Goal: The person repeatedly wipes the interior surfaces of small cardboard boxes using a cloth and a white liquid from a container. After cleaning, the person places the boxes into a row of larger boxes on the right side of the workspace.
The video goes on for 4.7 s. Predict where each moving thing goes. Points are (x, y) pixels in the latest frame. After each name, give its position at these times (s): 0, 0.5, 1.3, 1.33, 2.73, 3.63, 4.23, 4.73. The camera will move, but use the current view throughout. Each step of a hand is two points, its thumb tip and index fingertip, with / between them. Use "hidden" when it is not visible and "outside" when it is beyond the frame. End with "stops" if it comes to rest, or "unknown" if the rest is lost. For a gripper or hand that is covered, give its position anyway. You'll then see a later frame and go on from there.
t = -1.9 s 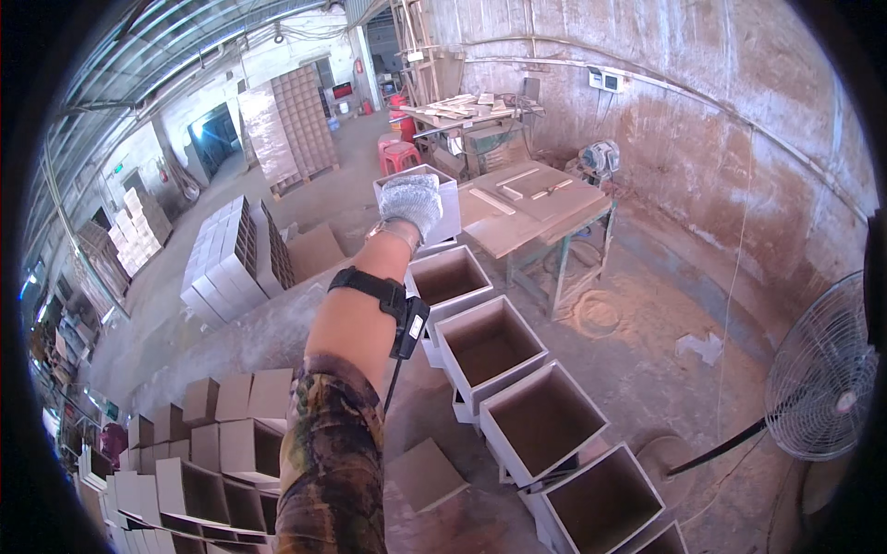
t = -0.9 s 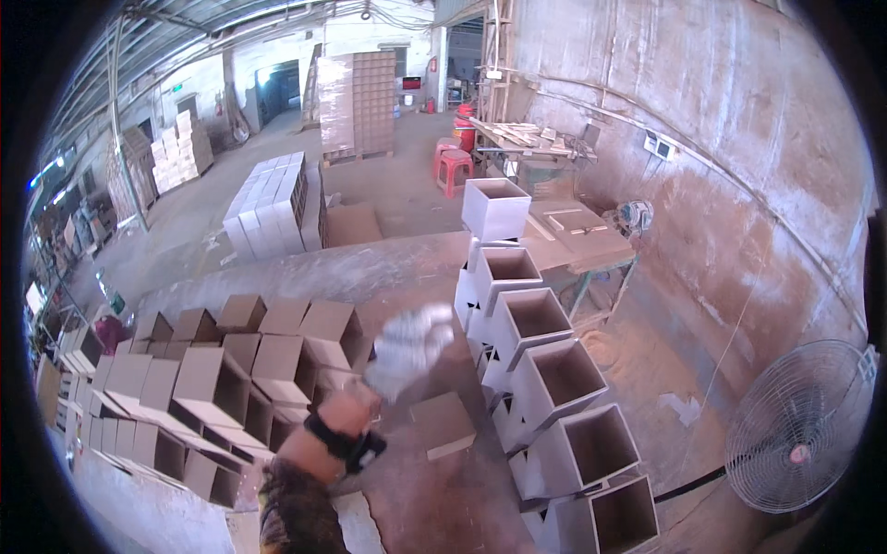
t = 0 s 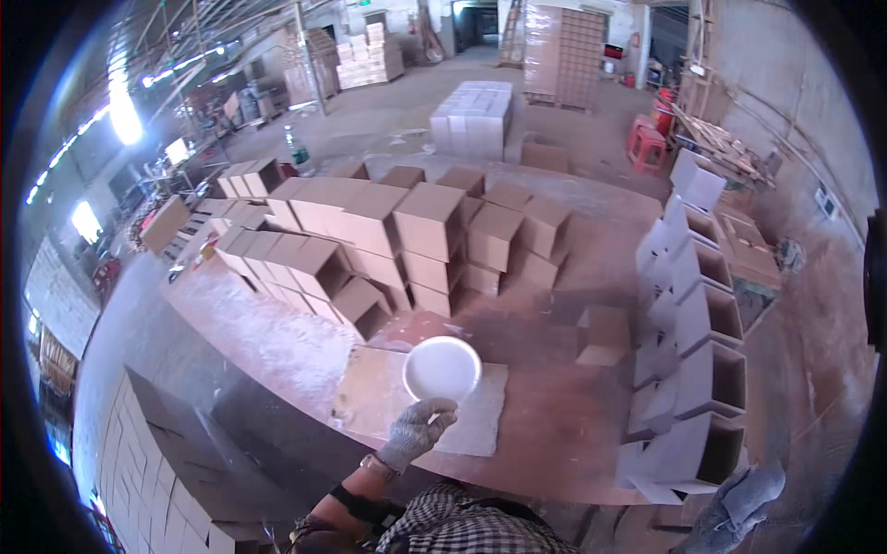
small brown open box: (604, 335) (604, 335) (604, 335) (604, 335) (384, 421) (358, 422) stops
gray wiping cloth: (741, 499) (645, 463) (568, 503) (569, 505) (460, 412) (392, 413) (395, 408) (355, 424)
left hand: (455, 416)/(453, 409) (373, 349)/(374, 344) (490, 353)/(504, 341) (514, 363)/(525, 348) (341, 406)/(366, 405) (329, 408)/(351, 413) stops
right hand: (743, 476)/(761, 474) (654, 476)/(656, 459) (585, 514)/(600, 495) (589, 513)/(597, 494) (469, 421)/(476, 399) (389, 427)/(386, 418) (391, 411)/(390, 403) (357, 431)/(355, 418)

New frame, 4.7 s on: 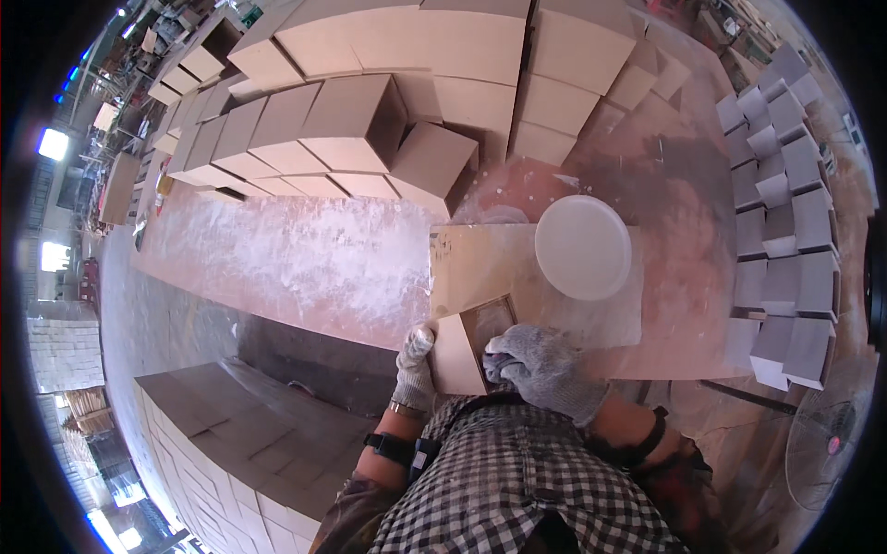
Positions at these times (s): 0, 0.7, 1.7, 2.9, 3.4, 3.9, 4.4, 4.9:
gray wiping cloth: (499, 361) (515, 355) (517, 344) (495, 312) (485, 314) (519, 298) (506, 349) (492, 361)
left hand: (421, 329)/(437, 321) (428, 324)/(444, 313) (431, 326)/(442, 317) (436, 321)/(447, 313) (435, 320)/(449, 312) (439, 321)/(453, 310) (437, 319)/(446, 310) (427, 324)/(444, 312)
right hand: (505, 371)/(498, 353) (511, 363)/(510, 347) (511, 349)/(515, 336) (495, 311)/(504, 300) (487, 321)/(487, 311) (517, 298)/(519, 292) (504, 349)/(508, 333) (491, 366)/(494, 351)

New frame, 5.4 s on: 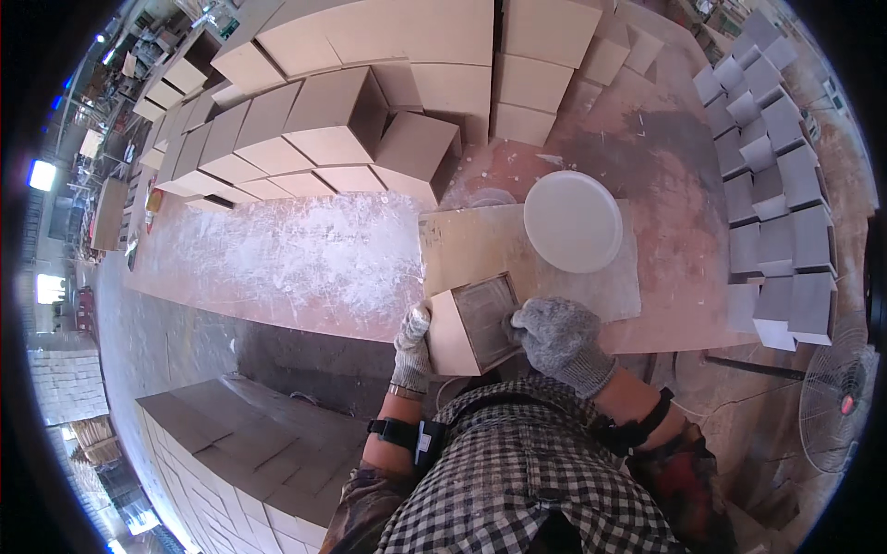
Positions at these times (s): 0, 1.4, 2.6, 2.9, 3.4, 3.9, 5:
gray wiping cloth: (517, 327) (504, 286) (496, 361) (458, 282) (539, 334) (515, 304) (496, 279)
left hand: (417, 311)/(436, 300) (426, 309)/(443, 302) (424, 315)/(436, 305) (416, 314)/(440, 304) (414, 322)/(426, 312) (410, 327)/(423, 316) (414, 323)/(431, 311)
right hand: (522, 341)/(520, 329) (503, 293)/(509, 282) (507, 370)/(494, 363) (466, 293)/(463, 282) (540, 350)/(537, 327) (516, 314)/(511, 305) (499, 289)/(502, 273)

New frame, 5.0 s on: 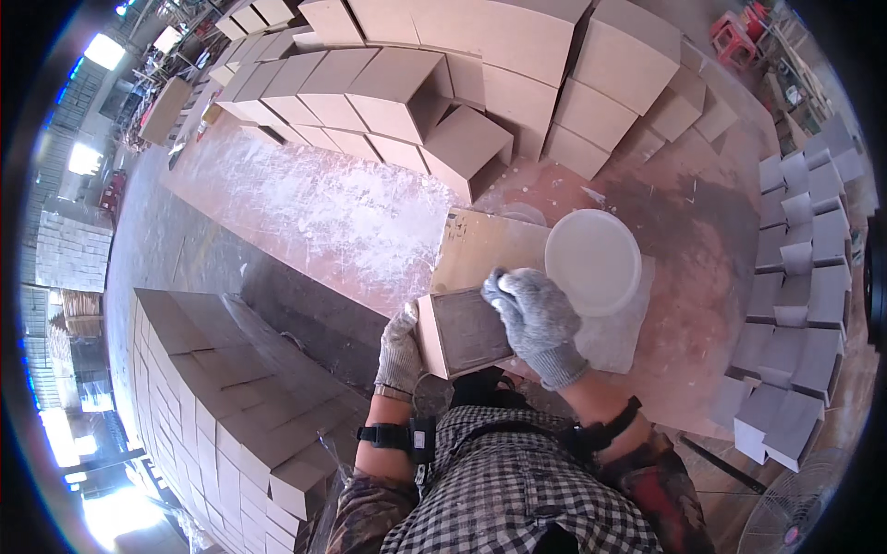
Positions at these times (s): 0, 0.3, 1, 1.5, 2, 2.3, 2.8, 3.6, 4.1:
gray wiping cloth: (496, 291) (500, 288) (510, 297) (507, 307) (509, 311) (522, 308) (531, 350) (452, 373) (480, 369)
left hand: (411, 306)/(430, 301) (412, 307)/(432, 300) (423, 310)/(434, 309) (429, 312)/(439, 310) (433, 311)/(443, 313) (439, 310)/(446, 313) (432, 313)/(438, 315) (418, 314)/(430, 313) (419, 313)/(433, 310)
right hand: (496, 301)/(504, 287) (491, 302)/(509, 287) (507, 306)/(517, 286) (498, 311)/(507, 300) (516, 318)/(510, 305) (527, 318)/(525, 306) (523, 360)/(544, 343) (461, 384)/(467, 366) (491, 383)/(483, 381)

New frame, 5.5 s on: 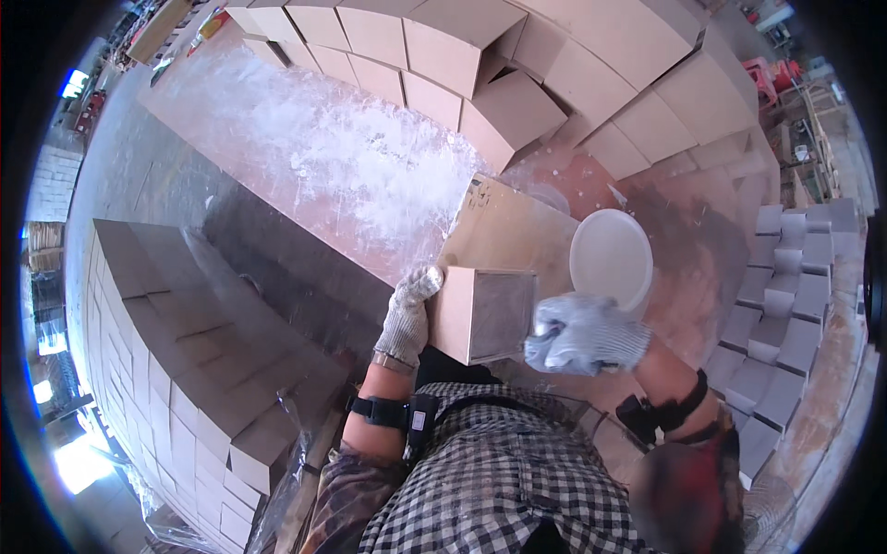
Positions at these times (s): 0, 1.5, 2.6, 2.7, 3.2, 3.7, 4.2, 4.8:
small brown open box: (482, 314) (482, 318) (472, 309) (458, 308) (436, 298) (483, 261) (492, 264) (486, 244)
gray wiping cloth: (543, 339) (588, 334) (604, 312) (630, 311) (611, 339) (482, 405) (605, 289) (606, 308)
left hand: (437, 271)/(445, 271) (432, 278)/(443, 274) (414, 277)/(427, 272) (397, 278)/(413, 273) (353, 278)/(397, 259) (378, 266)/(410, 236) (387, 265)/(401, 242) (405, 225)/(416, 218)
right hand: (548, 352)/(555, 334) (580, 342)/(593, 336) (614, 313)/(607, 288) (639, 315)/(639, 290) (596, 345)/(625, 343) (491, 415)/(513, 413) (584, 301)/(611, 301) (603, 307)/(617, 297)

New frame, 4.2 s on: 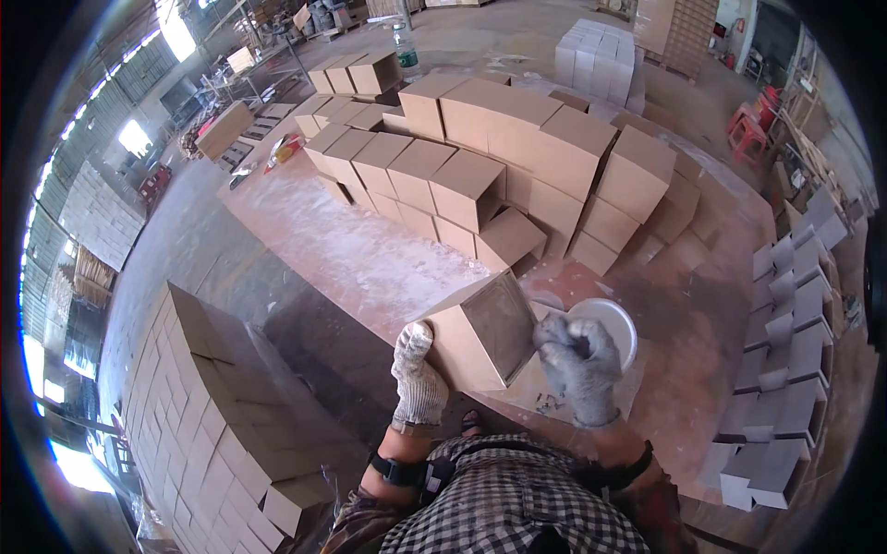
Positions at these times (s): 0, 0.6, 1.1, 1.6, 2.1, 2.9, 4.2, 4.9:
small brown open box: (481, 332) (477, 321) (470, 308) (494, 355) (492, 355) (483, 349) (500, 355) (497, 355)
gray wiping cloth: (556, 338) (562, 352) (566, 351) (549, 337) (531, 363) (536, 395) (534, 330) (531, 375)
left hand: (416, 330)/(426, 322) (427, 309)/(435, 308) (486, 319)/(474, 314) (499, 390)/(505, 373) (478, 397)/(479, 383) (488, 390)/(482, 382) (502, 394)/(500, 383) (503, 392)/(495, 387)
right hand: (542, 348)/(562, 345) (558, 352)/(569, 344) (566, 356)/(579, 340) (538, 336)/(552, 327) (525, 361)/(532, 356) (529, 392)/(536, 386) (526, 333)/(534, 330) (523, 376)/(529, 372)

